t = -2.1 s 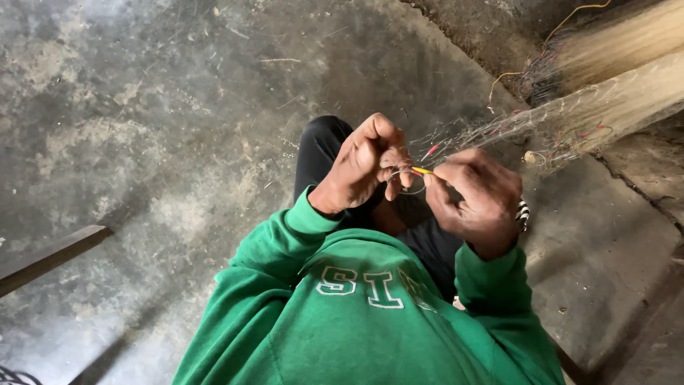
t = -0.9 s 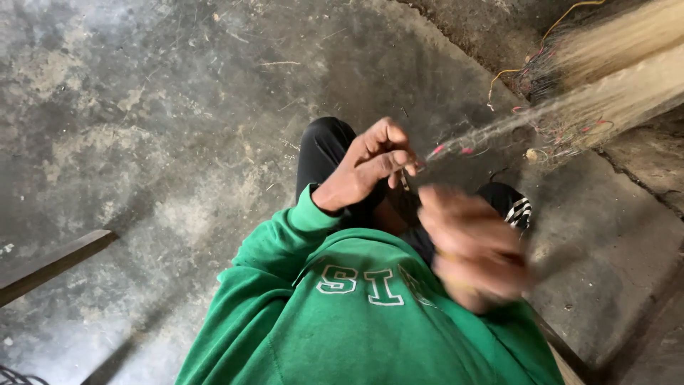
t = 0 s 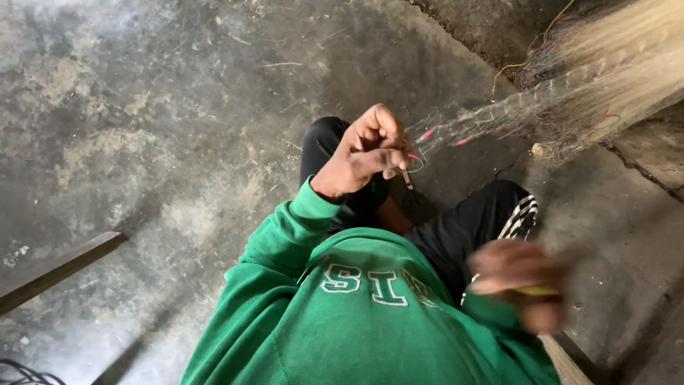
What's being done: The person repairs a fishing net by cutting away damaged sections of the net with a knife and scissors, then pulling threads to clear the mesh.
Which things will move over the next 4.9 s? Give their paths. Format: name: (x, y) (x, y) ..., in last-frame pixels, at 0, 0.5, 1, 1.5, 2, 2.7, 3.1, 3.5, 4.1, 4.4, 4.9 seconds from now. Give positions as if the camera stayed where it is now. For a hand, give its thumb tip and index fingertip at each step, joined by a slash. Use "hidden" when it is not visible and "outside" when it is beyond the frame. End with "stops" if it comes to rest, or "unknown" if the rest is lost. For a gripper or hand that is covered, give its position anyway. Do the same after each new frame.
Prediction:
yellow netting needle: (534, 290) (342, 206) (350, 157) (344, 145) (345, 148) (352, 145) (345, 157) (345, 157) (345, 158) (348, 153) (345, 162)
small scissors with dark blue handles: (411, 190) hidden hidden hidden hidden (443, 196) (431, 179) (434, 179) (427, 175) (438, 181) (418, 213)
translucent fishing net with metal rings: (566, 102) (572, 95) (572, 103) (552, 104) (574, 101) (570, 103) (558, 107) (557, 107) (553, 110) (551, 109) (547, 107)
left hand: (405, 158)/(386, 144) (327, 137)/(382, 147) (343, 161)/(392, 164) (343, 121)/(380, 138) (345, 126)/(382, 141) (345, 116)/(380, 137) (342, 136)/(379, 154) (342, 140)/(380, 158) (346, 139)/(381, 157) (346, 131)/(379, 153) (342, 149)/(376, 160)
right hand: (540, 312)/(483, 288) (347, 240)/(344, 232) (369, 186)/(360, 190) (408, 185)/(413, 180) (408, 175)/(411, 176) (443, 194)/(445, 187) (433, 179)/(433, 180) (436, 178)/(434, 178) (430, 180)/(424, 174) (441, 185)/(431, 177) (412, 197)/(414, 195)

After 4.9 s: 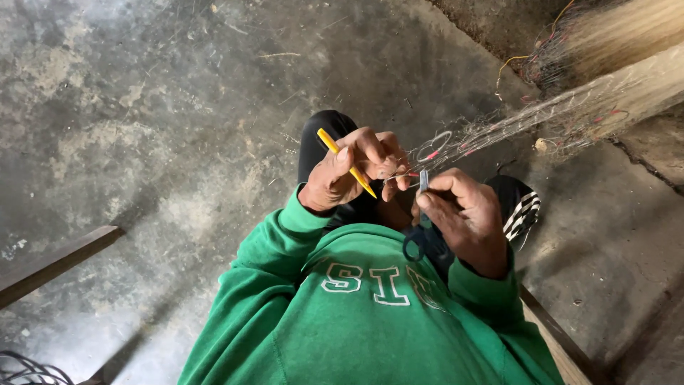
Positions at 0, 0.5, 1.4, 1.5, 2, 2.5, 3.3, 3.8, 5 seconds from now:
yellow netting needle: (348, 164) (351, 164) (353, 178) (352, 178) (352, 173) (348, 137) (360, 136) (361, 139) (389, 152)
small scissors with dark blue handles: (424, 217) (425, 218) (431, 217) (431, 217) (432, 218) (452, 222) (448, 204) (438, 210) (450, 206)
translucent fishing net with metal rings: (566, 109) (564, 110) (571, 110) (572, 110) (572, 110) (570, 100) (614, 100) (614, 97) (616, 113)
left hand: (345, 151)/(381, 162) (347, 155)/(384, 160) (358, 182)/(396, 182) (358, 181)/(396, 182) (355, 172)/(393, 175) (342, 109)/(373, 123) (352, 105)/(388, 119) (346, 107)/(384, 119) (411, 142)/(422, 156)
right hand: (418, 199)/(420, 197) (418, 196)/(422, 201) (419, 193)/(423, 198) (422, 192)/(425, 197) (421, 189)/(416, 194) (455, 211)/(447, 212) (441, 171)/(441, 170) (435, 179)/(435, 179) (442, 169)/(453, 199)

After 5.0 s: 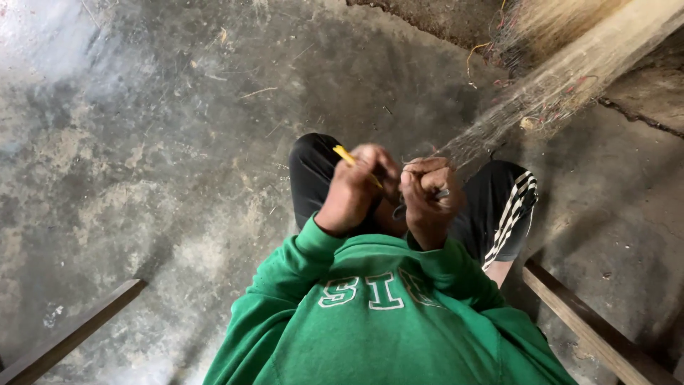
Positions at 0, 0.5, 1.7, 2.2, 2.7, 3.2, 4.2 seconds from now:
yellow netting needle: (354, 164) (375, 150) (368, 150) (371, 147) (371, 151) (364, 145) (392, 148)
small scissors with dark blue handles: (419, 203) (417, 205) (436, 198) (457, 206) (454, 200) (446, 208) (460, 193)
left hand: (371, 150)/(386, 161) (409, 153)/(410, 163) (395, 144)/(401, 163) (380, 133)/(392, 146) (384, 135)/(396, 144) (385, 138)/(399, 151) (423, 147)/(434, 152)
right hand: (404, 171)/(421, 196) (399, 171)/(416, 195) (474, 160)/(441, 158) (482, 190)/(481, 189) (477, 183)/(474, 180) (460, 180)/(460, 163) (434, 167)/(447, 152)

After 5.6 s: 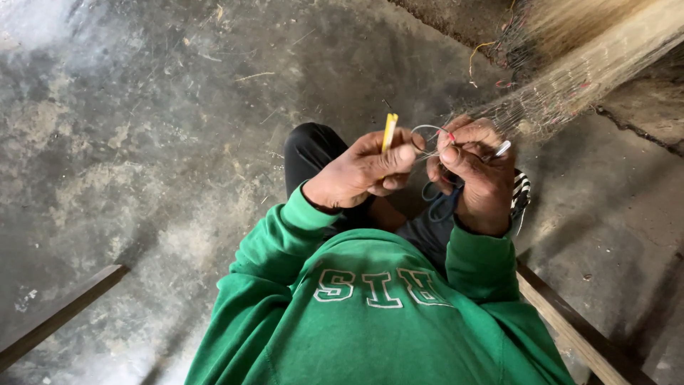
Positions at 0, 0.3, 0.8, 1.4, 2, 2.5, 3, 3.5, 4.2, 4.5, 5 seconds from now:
yellow netting needle: (388, 136) (392, 138) (368, 121) (383, 132) (373, 126) (371, 126) (369, 131) (379, 150) (366, 153) (364, 150) (354, 140)
small scissors with dark blue handles: (457, 184) (458, 188) (470, 187) (457, 185) (467, 193) (469, 193) (469, 195) (473, 196) (465, 191) (465, 197) (414, 219)
translucent fishing net with metal rings: (566, 82) (570, 78) (553, 81) (568, 78) (564, 82) (562, 84) (562, 82) (564, 84) (561, 86) (555, 84) (551, 82)
left hand: (414, 148)/(421, 151) (429, 148)/(442, 146) (405, 120)/(417, 119) (421, 131)/(431, 121) (402, 121)/(419, 131) (399, 118)/(415, 129) (393, 120)/(415, 134) (394, 127)/(420, 143) (422, 185)/(391, 174) (420, 180)/(386, 169) (410, 165)/(374, 158)
right hand: (450, 151)/(456, 149) (452, 155)/(453, 148) (463, 160)/(455, 132) (416, 171)/(428, 110) (460, 159)/(459, 128) (464, 162)/(469, 139) (464, 172)/(470, 145) (464, 174)/(473, 148) (462, 167)/(467, 146) (490, 169)/(460, 154) (424, 212)/(397, 222)

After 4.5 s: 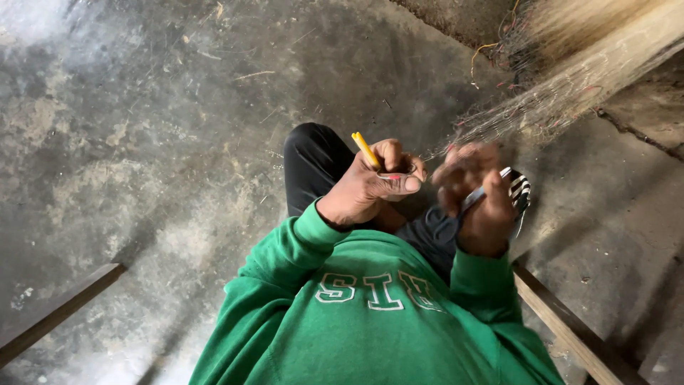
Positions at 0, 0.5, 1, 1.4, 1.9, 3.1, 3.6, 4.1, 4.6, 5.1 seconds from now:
yellow netting needle: (368, 153) (358, 143) (356, 148) (358, 150) (357, 152) (354, 135) (365, 139) (388, 159) (527, 154) (500, 177)
small scissors with dark blue handles: (468, 201) (415, 222) (437, 199) (439, 201) (434, 195) hidden hidden hidden hidden hidden
translucent fishing net with metal rings: (561, 91) (557, 89) (558, 87) (556, 86) (551, 86) (542, 88) (547, 89) (589, 80) (562, 87) (559, 88)
left hand: (423, 185)/(389, 173) (414, 169)/(378, 162) (414, 174)/(376, 165) (415, 175)/(378, 167) (414, 176)/(378, 170) (406, 159)/(373, 158) (387, 127)/(394, 145) (411, 160)/(414, 180) (408, 181)/(385, 164) (415, 156)/(392, 158)
right hand: (493, 174)/(463, 158) (425, 215)/(398, 225) (431, 195)/(426, 194) (431, 195)/(434, 193) (434, 194)/(433, 188) (431, 196)/(422, 192) (387, 179)/(388, 180) (384, 146)/(374, 131) (560, 171)/(588, 159) (493, 209)/(487, 166)

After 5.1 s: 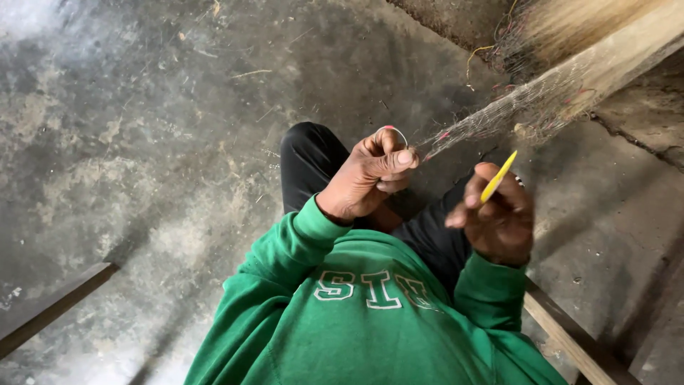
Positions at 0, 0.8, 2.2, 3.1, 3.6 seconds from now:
yellow netting needle: (497, 179) (619, 215) (473, 198) (457, 182) (513, 201)
left hand: (413, 157)/(389, 158) (409, 147)/(382, 153) (422, 166)/(394, 159) (426, 168)/(395, 157) (414, 169)/(378, 156)
right hand: (490, 211)/(484, 167) (565, 225)/(549, 216) (442, 183)/(447, 183) (429, 174)/(425, 183) (477, 193)/(470, 198)

